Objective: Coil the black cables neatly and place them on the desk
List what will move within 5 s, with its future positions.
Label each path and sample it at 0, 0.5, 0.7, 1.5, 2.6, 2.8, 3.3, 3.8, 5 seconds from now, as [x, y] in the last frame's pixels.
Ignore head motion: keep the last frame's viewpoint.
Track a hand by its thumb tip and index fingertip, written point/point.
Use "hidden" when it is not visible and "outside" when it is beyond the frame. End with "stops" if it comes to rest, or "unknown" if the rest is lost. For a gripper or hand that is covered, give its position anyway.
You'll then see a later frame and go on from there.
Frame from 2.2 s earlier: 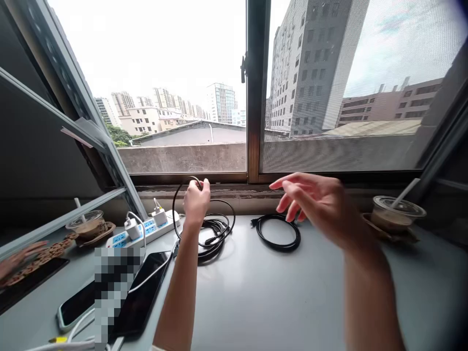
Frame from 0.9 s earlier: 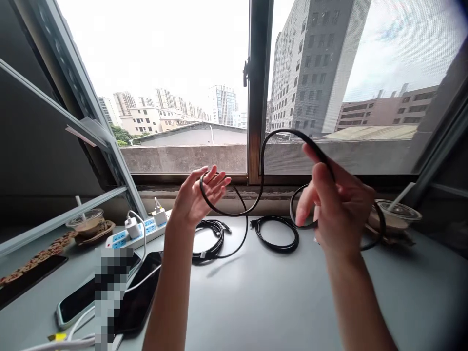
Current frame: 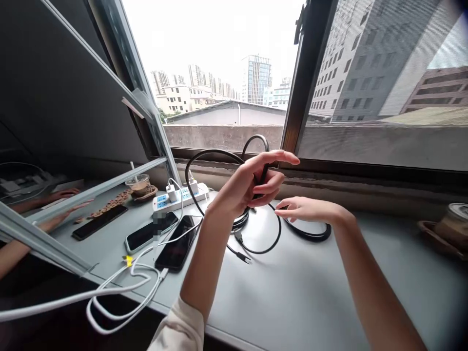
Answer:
black cable: [245, 180] [254, 187] [270, 190] [291, 176] [317, 176] [300, 178] [328, 198] [332, 174] [314, 177]
left hand: [283, 154]/[300, 166] [284, 151]/[290, 187] [282, 167]/[277, 174] [338, 218]/[319, 198] [287, 156]/[281, 181] [284, 157]/[272, 183] [291, 163]/[280, 183] [320, 189]/[324, 209] [302, 156]/[294, 165]
right hand: [275, 210]/[283, 213] [282, 181]/[286, 183] [340, 145]/[355, 169] [311, 171]/[305, 155] [345, 176]/[346, 144] [315, 175]/[319, 135] [332, 169]/[316, 163] [362, 172]/[358, 157] [347, 146]/[341, 141]

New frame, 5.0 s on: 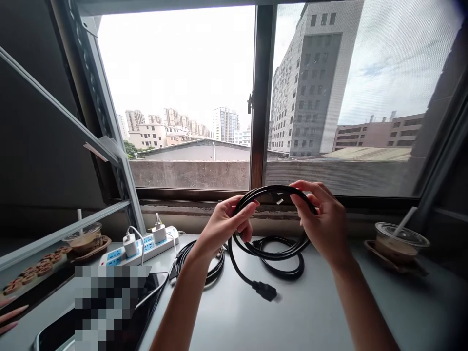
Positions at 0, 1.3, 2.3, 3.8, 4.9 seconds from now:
black cable: [273, 222] [266, 230] [256, 226] [284, 219] [280, 257]
left hand: [260, 206]/[257, 212] [258, 205]/[239, 224] [241, 192]/[229, 213] [266, 219]/[261, 228] [256, 230]/[252, 230]
right hand: [292, 195]/[288, 190] [272, 218]/[279, 218] [274, 208]/[266, 199] [292, 202]/[286, 189] unknown

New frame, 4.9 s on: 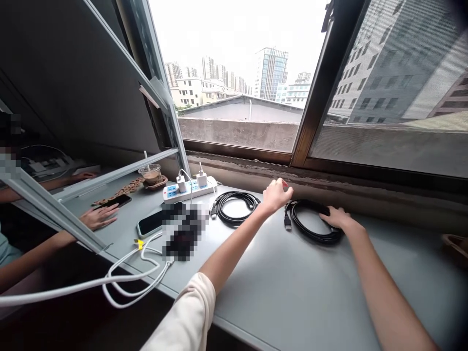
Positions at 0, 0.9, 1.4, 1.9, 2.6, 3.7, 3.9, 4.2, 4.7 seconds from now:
black cable: [314, 218] [301, 219] [302, 219] [298, 217] stops
left hand: [292, 189]/[287, 189] [303, 241]/[302, 231] [294, 235]/[296, 228] [290, 232]/[289, 227] [288, 230]/[276, 207] [288, 232]/[283, 207] [288, 233]/[283, 210] [289, 233]/[280, 210] [260, 205]/[252, 201]

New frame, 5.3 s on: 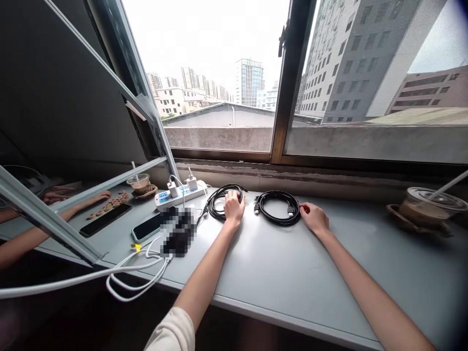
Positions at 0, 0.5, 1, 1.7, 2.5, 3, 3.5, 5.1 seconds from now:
black cable: [224, 202] [223, 190] [243, 157] [264, 162] [281, 141] [287, 150] [279, 143] [333, 155]
left hand: [244, 196]/[241, 198] [233, 182]/[232, 184] [253, 140]/[250, 142] [287, 146]/[279, 130] [209, 123]/[222, 136] [196, 125]/[216, 147] [261, 127]/[255, 172] unknown
right hand: [302, 208]/[299, 207] [302, 209]/[300, 208] [303, 205]/[301, 200] [289, 163]/[270, 169] [439, 113]/[406, 107] [443, 118]/[439, 99] [317, 132]/[301, 129] [340, 135]/[349, 119]

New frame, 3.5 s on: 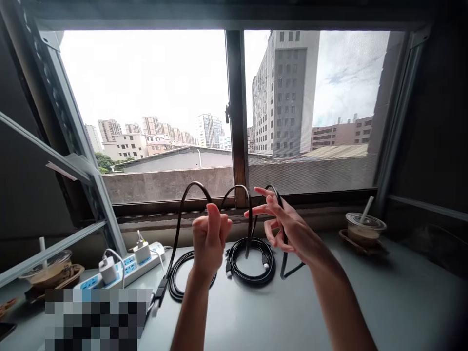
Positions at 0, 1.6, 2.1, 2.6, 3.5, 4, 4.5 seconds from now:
black cable: [234, 214] [291, 222] [287, 227] [278, 239] [253, 243] [276, 212] [267, 197]
right hand: [267, 197]/[255, 189] [285, 200]/[288, 181] [281, 204]/[284, 183] [267, 231]/[267, 197] [246, 227]/[247, 227] unknown

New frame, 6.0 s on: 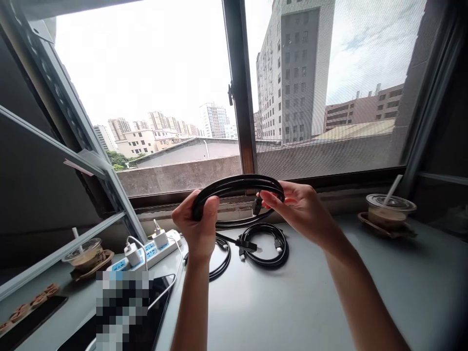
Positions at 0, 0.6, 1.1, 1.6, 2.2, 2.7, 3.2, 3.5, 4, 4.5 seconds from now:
black cable: [238, 201] [242, 202] [239, 208] [246, 211] [252, 217] [257, 220] [250, 221] [253, 217] [263, 210] [268, 238]
left hand: [215, 196]/[208, 219] [211, 193]/[209, 221] [207, 194]/[203, 219] [217, 194]/[214, 216] [237, 185]/[217, 217] [239, 187]/[224, 220] [230, 186]/[221, 210] [231, 186]/[226, 206] [250, 211]/[246, 212] [252, 245]/[247, 233]
right hand: [260, 198]/[262, 203] [259, 203]/[259, 208] [255, 210]/[256, 219] [273, 203]/[269, 218] [263, 191]/[250, 175] [271, 185]/[257, 179] [266, 189]/[254, 174] [263, 186]/[258, 172] [274, 191]/[272, 184] [279, 228]/[277, 224]

